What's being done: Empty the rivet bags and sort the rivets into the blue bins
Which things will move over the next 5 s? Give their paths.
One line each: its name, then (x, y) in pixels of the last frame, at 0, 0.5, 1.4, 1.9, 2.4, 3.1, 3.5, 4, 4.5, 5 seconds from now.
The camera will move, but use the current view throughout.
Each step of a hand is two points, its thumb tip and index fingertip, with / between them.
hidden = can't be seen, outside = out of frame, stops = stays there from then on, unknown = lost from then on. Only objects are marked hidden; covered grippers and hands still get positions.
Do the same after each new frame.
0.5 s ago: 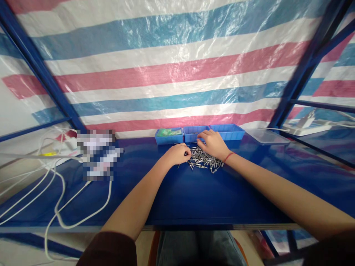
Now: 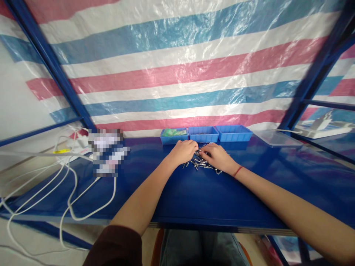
silver blind rivet: (199, 149) (202, 144) (203, 140) (206, 126) hidden hidden hidden hidden hidden hidden
left hand: (197, 147)/(197, 149) (201, 144)/(202, 144) (200, 140)/(202, 141) (196, 144)/(198, 142) (192, 147)/(196, 147) (195, 152)/(199, 153) (197, 153)/(201, 154) (201, 152)/(201, 152) stops
right hand: (200, 152)/(199, 155) (201, 147)/(199, 147) (205, 143)/(203, 142) (207, 125)/(207, 129) (207, 146)/(201, 148) (209, 153)/(204, 156) (212, 152)/(206, 154) (206, 150)/(203, 149) (202, 146)/(202, 146) (202, 147)/(202, 147)

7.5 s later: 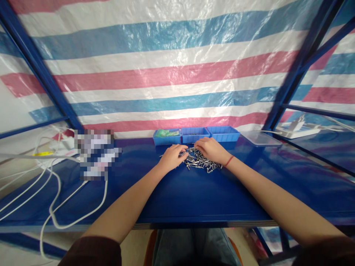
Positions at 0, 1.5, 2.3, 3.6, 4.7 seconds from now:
silver blind rivet: (191, 149) (188, 143) (202, 131) hidden hidden
left hand: (187, 154)/(189, 149) (185, 144)/(187, 144) (185, 148)/(187, 147) (187, 155)/(191, 157) (189, 147)/(190, 146)
right hand: (197, 147)/(195, 149) (189, 146)/(191, 143) (204, 130)/(203, 133) (197, 151)/(196, 155) (189, 147)/(189, 152)

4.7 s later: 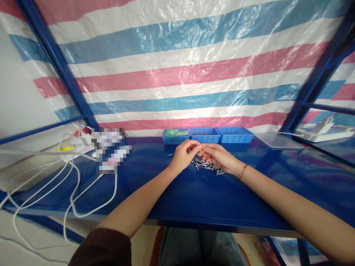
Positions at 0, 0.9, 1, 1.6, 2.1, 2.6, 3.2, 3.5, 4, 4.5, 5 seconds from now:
silver blind rivet: (201, 146) (203, 137) (206, 130) hidden hidden hidden hidden hidden hidden hidden hidden
left hand: (200, 147)/(200, 146) (195, 143)/(197, 142) (193, 143)/(196, 143) (202, 159)/(204, 159) (202, 158)/(204, 155) (196, 149)/(200, 149) (195, 150)/(198, 150) (196, 151)/(199, 151) (196, 151)/(200, 152) (203, 145)/(202, 143) (203, 144)/(203, 143)
right hand: (200, 147)/(199, 151) (206, 136)/(206, 139) (208, 130)/(207, 132) (210, 143)/(208, 145) (207, 151)/(205, 152) (211, 147)/(206, 148) (208, 151)/(208, 151) (207, 150)/(205, 152) (206, 151)/(203, 152) (206, 141)/(205, 143) (204, 144)/(201, 147)

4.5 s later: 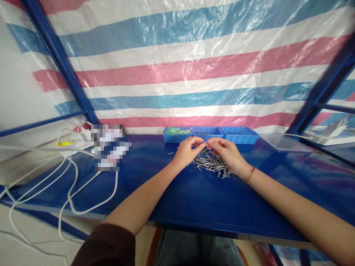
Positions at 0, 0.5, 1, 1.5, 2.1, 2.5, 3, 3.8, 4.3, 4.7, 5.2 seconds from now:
silver blind rivet: (206, 143) (205, 144) (204, 144) (208, 128) hidden hidden hidden hidden hidden hidden hidden
left hand: (204, 145)/(204, 143) (205, 143)/(205, 143) (203, 143)/(204, 147) (193, 148)/(194, 150) (195, 150)/(196, 152) (196, 151)/(197, 154) stops
right hand: (208, 141)/(207, 142) (206, 143)/(202, 146) (207, 147)/(206, 149) (210, 127)/(211, 129) (239, 151)/(234, 154) (238, 163)/(236, 165) (232, 162)/(233, 163) (230, 160)/(231, 164) (229, 158)/(228, 162) (229, 157)/(227, 161) (230, 149)/(229, 151)

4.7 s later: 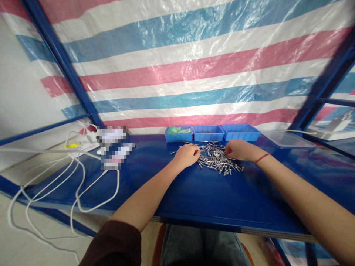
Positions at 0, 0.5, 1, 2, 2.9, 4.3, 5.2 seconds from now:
silver blind rivet: (225, 153) (227, 147) (206, 137) (205, 136) (210, 127) hidden hidden
left hand: (200, 152)/(200, 155) (199, 150)/(201, 153) (206, 140)/(205, 137) (204, 137)/(205, 137) (196, 147)/(197, 148) (208, 158)/(210, 158) (208, 157)/(210, 159)
right hand: (230, 155)/(228, 158) (231, 146)/(230, 149) (204, 141)/(205, 140) (205, 138)/(205, 137) (212, 126)/(214, 130) (215, 147)/(215, 151) (211, 162)/(209, 159)

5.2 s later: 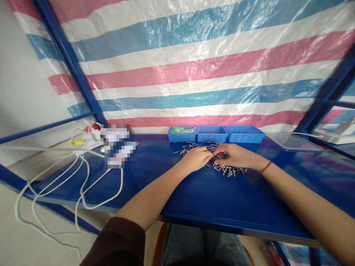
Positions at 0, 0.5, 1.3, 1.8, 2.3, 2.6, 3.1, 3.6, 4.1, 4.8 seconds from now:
silver blind rivet: hidden hidden hidden hidden hidden (213, 156) (213, 145) (213, 142) (211, 139) (218, 128)
left hand: (212, 157)/(213, 159) (210, 159)/(212, 157) (210, 157)/(211, 158) (205, 152)/(208, 152) (209, 153)/(211, 154) (210, 154)/(212, 156) (214, 150)/(213, 145) (212, 142)/(212, 142) (208, 141)/(209, 141) (200, 148)/(204, 149)
right hand: (214, 163)/(212, 159) (214, 157)/(213, 160) (219, 156)/(215, 160) (224, 155)/(217, 159) (219, 162)/(217, 165) (218, 160)/(217, 166) (213, 143)/(212, 143) (213, 142)/(211, 145) (213, 143)/(212, 140) (219, 126)/(219, 131)

